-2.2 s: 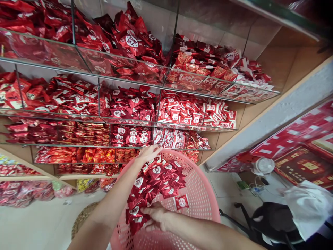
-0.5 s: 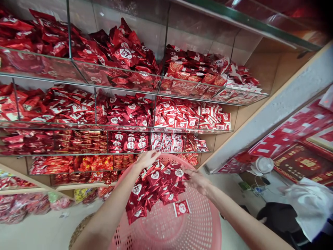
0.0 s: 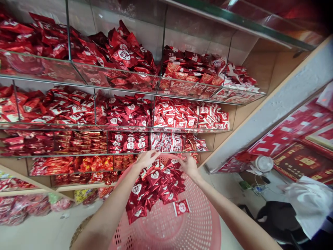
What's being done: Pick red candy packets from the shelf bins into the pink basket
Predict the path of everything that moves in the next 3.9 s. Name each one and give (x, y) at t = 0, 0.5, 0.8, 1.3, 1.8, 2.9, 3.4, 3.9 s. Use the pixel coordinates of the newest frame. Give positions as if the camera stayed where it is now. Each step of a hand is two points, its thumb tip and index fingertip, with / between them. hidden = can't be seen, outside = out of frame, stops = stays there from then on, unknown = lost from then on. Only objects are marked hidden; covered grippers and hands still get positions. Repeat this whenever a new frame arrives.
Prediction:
pink plastic basket: (165, 210) (165, 212) (165, 213) (165, 211) (165, 212) (164, 203) stops
right hand: (178, 158)/(181, 156) (150, 237)/(150, 237) (147, 238)/(140, 233) (174, 208)/(173, 209) (187, 200)/(180, 201) (185, 134)/(186, 137) (181, 121)/(181, 121) (188, 124)/(190, 123)

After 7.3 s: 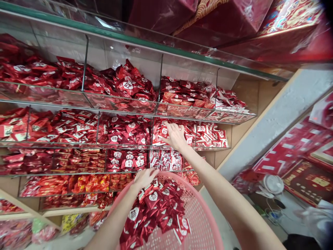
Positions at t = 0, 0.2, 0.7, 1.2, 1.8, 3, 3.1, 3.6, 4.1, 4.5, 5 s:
pink plastic basket: (163, 226) (164, 227) (164, 235) (163, 238) (164, 240) (164, 227) (164, 226) (165, 227) (165, 229) (165, 235) (163, 240)
red and white candy packet: (165, 130) (165, 130) (172, 142) (179, 215) (177, 227) hidden hidden hidden hidden hidden hidden
red and white candy packet: hidden hidden hidden hidden hidden hidden hidden (173, 133) (176, 133) (170, 165) (174, 236)
right hand: (162, 136)/(163, 123) (162, 136)/(163, 122) (166, 153)/(171, 135) (182, 228)/(177, 199) outside/(173, 218) (172, 135)/(168, 133) (170, 133)/(167, 133) (174, 133)/(172, 133) (178, 133)/(177, 133) (179, 161)/(178, 163) (181, 229)/(177, 222)

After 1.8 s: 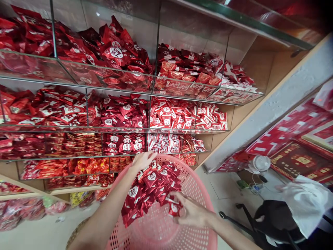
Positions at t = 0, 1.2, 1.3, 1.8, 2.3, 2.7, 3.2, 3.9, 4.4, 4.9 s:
pink plastic basket: (161, 211) (161, 201) (162, 201) (162, 201) (162, 203) (162, 207) (161, 212) (161, 208) (161, 204) (162, 202)
red and white candy packet: hidden hidden hidden (171, 114) (175, 114) (167, 147) (170, 208) (166, 208) stops
right hand: (177, 220)/(170, 194) (170, 116)/(165, 115) (167, 115)/(164, 116) (172, 114)/(170, 115) (177, 114)/(176, 115) (177, 143)/(176, 145) (177, 202)/(174, 197) (175, 198)/(173, 200) (174, 169)/(172, 170) (169, 116)/(168, 114)

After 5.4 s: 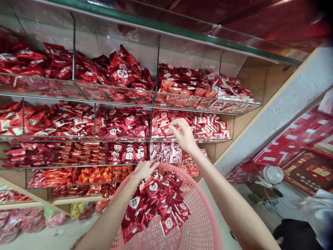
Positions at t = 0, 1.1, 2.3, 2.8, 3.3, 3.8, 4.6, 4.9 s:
red and white candy packet: (168, 130) (172, 223) (173, 230) stops
red and white candy packet: hidden hidden (186, 136) (168, 194) (158, 231) (156, 228) stops
right hand: (170, 127)/(170, 129) (173, 215)/(171, 217) (189, 135)/(187, 137) (176, 188)/(175, 192) (168, 223)/(165, 226) (172, 183)/(171, 185) (185, 133)/(183, 133) (188, 134)/(184, 132)

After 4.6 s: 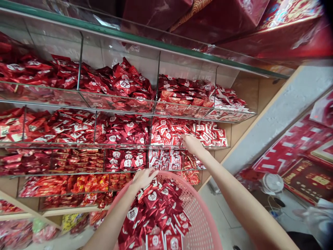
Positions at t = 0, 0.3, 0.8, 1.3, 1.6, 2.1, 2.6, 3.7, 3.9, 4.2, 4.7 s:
pink plastic basket: (163, 226) (164, 226) (163, 228) (161, 231) (161, 230) (160, 230) (160, 231) (159, 243) stops
red and white candy packet: (182, 138) (185, 138) (171, 172) (163, 184) (161, 178) (160, 179) (159, 180) (158, 225) (159, 238) (159, 245) (158, 242)
left hand: (158, 171)/(155, 173) (158, 171)/(155, 173) (158, 172)/(155, 173) (155, 174)/(155, 172) (154, 174)/(154, 174) (155, 177)/(155, 179) (154, 178)/(154, 180) (157, 177)/(151, 181) stops
right hand: (184, 140)/(182, 140) (187, 141)/(184, 140) (179, 174)/(175, 170) (166, 179)/(169, 184) (164, 173)/(168, 177) (162, 174)/(165, 179) (164, 173)/(166, 179) (150, 216)/(158, 217) (149, 231)/(158, 231) (156, 240)/(158, 242) (158, 230)/(157, 236)

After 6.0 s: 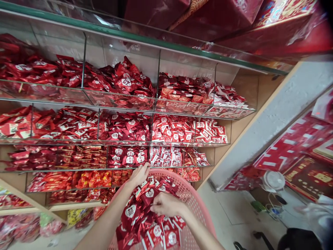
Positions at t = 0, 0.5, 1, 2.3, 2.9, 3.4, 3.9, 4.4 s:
pink plastic basket: (161, 224) (160, 217) (160, 219) (161, 232) (162, 224) (161, 219) stops
red and white candy packet: hidden hidden (191, 129) outside outside hidden hidden hidden
red and white candy packet: hidden hidden hidden hidden hidden hidden (163, 122) (169, 129)
right hand: (153, 209)/(156, 216) (155, 203)/(157, 209) (192, 134)/(187, 132) (147, 242)/(153, 242) (147, 232)/(152, 237) (164, 128)/(165, 134) (161, 120)/(163, 124) (171, 128)/(171, 130)

